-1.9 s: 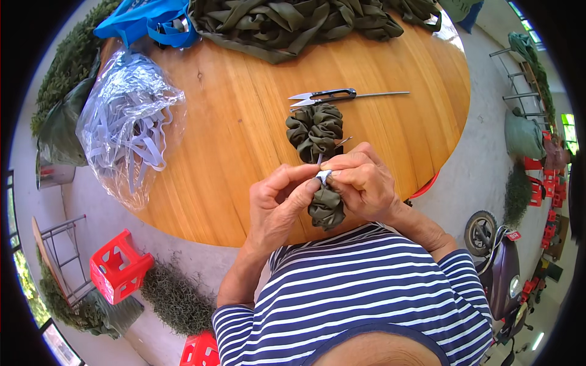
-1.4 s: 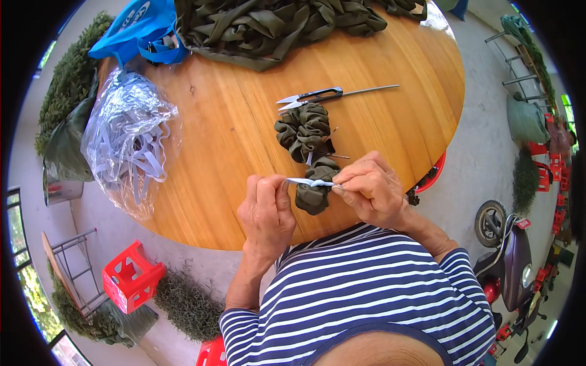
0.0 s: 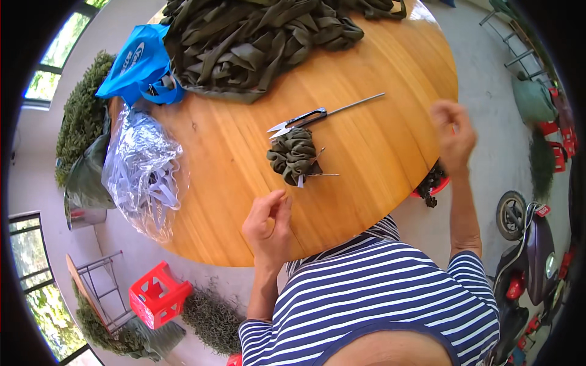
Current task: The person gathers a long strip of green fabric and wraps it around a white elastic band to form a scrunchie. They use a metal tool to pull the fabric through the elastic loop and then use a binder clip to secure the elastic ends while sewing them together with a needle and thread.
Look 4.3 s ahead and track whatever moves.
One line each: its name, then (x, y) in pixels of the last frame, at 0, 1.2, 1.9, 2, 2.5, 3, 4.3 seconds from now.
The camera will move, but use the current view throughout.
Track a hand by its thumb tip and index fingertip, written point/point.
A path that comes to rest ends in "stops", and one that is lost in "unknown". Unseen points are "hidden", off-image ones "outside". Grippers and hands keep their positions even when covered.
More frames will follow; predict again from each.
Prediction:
olive green scrunchie: (292, 155) (319, 223) (280, 247) (285, 250) (292, 250) (304, 228) (310, 235)
black binder clip: (315, 169) (318, 186) (298, 225) (302, 227) (301, 182) (299, 162) (299, 162)
left hand: (286, 200)/(282, 192) (299, 201)/(301, 199) (283, 237)/(281, 236) (291, 245)/(291, 244) (297, 245)/(294, 241) (303, 224)/(299, 219) (293, 200)/(298, 201)
right hand: (436, 110)/(436, 107) (316, 168)/(315, 161) (303, 210)/(295, 199) (304, 211)/(298, 201) (298, 178)/(301, 159) (298, 207)/(303, 200) (302, 213)/(298, 208)

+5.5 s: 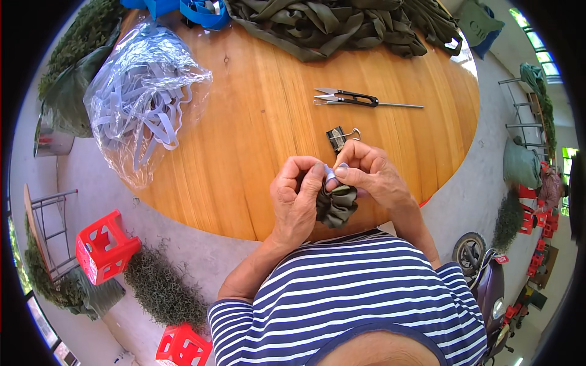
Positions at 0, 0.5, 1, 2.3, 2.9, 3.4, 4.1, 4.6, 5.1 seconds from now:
olive green scrunchie: (336, 204) (345, 204) (336, 196) (333, 210) (346, 197) (352, 176) hidden hidden hidden
left hand: (321, 166)/(323, 170) (338, 193)/(337, 183) (338, 185)/(328, 186) (323, 185)/(326, 178) (334, 171)/(333, 173) (318, 149)/(316, 151) (376, 206)/(373, 208) (331, 172)/(330, 178) (258, 186)/(266, 186)
right hand: (338, 170)/(338, 168) (347, 183)/(352, 175) (344, 168)/(350, 170) (343, 194)/(352, 196) (355, 185)/(365, 183) (370, 199)/(380, 200) (434, 181)/(434, 184) (481, 117)/(481, 112) (329, 65)/(331, 51)

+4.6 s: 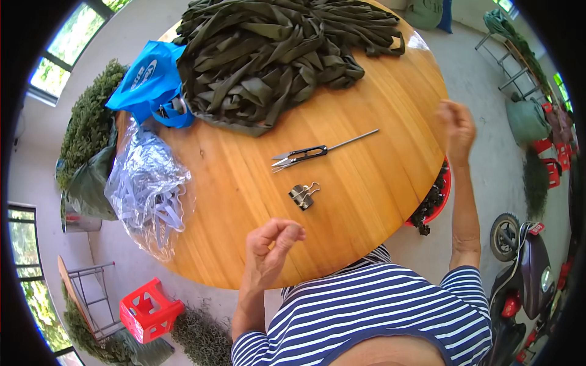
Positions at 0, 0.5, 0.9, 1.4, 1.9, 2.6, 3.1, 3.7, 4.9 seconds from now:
black binder clip: (301, 197) (301, 197) (301, 197) (301, 197) (301, 197) (301, 197) (294, 195) (306, 187) (399, 121)
white elastic band: hidden hidden hidden hidden (198, 215) (241, 224) (228, 199) (231, 199) (304, 204)
long olive green fabric strip: (249, 131) (249, 131) (247, 146) (251, 150) stops
left hand: (293, 227)/(298, 230) (245, 248)/(253, 247) (251, 227)/(259, 230) (164, 241)/(164, 237) (223, 222)/(210, 206) (307, 239)/(310, 230) (279, 196)/(284, 196) (279, 202)/(286, 204) (292, 211)/(291, 209)
right hand: (444, 107)/(442, 101) (282, 129)/(279, 115) (267, 134)/(261, 120) (207, 195)/(203, 194) (228, 213)/(230, 204) (319, 232)/(317, 225) (300, 182)/(308, 185) (305, 150)/(317, 174) (406, 92)/(406, 116)

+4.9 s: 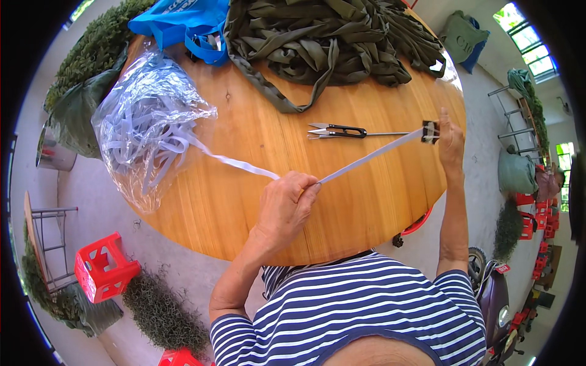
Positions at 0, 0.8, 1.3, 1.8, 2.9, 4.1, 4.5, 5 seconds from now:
black binder clip: (429, 132) (425, 116) stops
black-handled thread snips: (338, 131) (338, 131) (338, 131) (338, 131) (336, 108) stops
thin metal threading rod: (369, 135) (369, 135) (369, 135) (369, 135) (369, 135) (253, 217) (268, 234) (277, 234)
white elastic band: (320, 182) (361, 151) (397, 152) (378, 146) (359, 151) (368, 152) (374, 157) (373, 157)
left hand: (316, 185)/(313, 183) (312, 191)/(310, 188) (303, 214)/(298, 212) (376, 180)/(379, 176) (268, 170)/(287, 169) (254, 182)/(266, 175) (273, 191)/(277, 179) (278, 190)/(283, 176)
right hand: (443, 110)/(433, 130) (324, 194)/(319, 186) (396, 154)/(398, 155) (386, 146)/(387, 154) (344, 114)/(344, 103) (285, 151)/(298, 147) (296, 184)/(300, 190) (297, 183)/(297, 186)

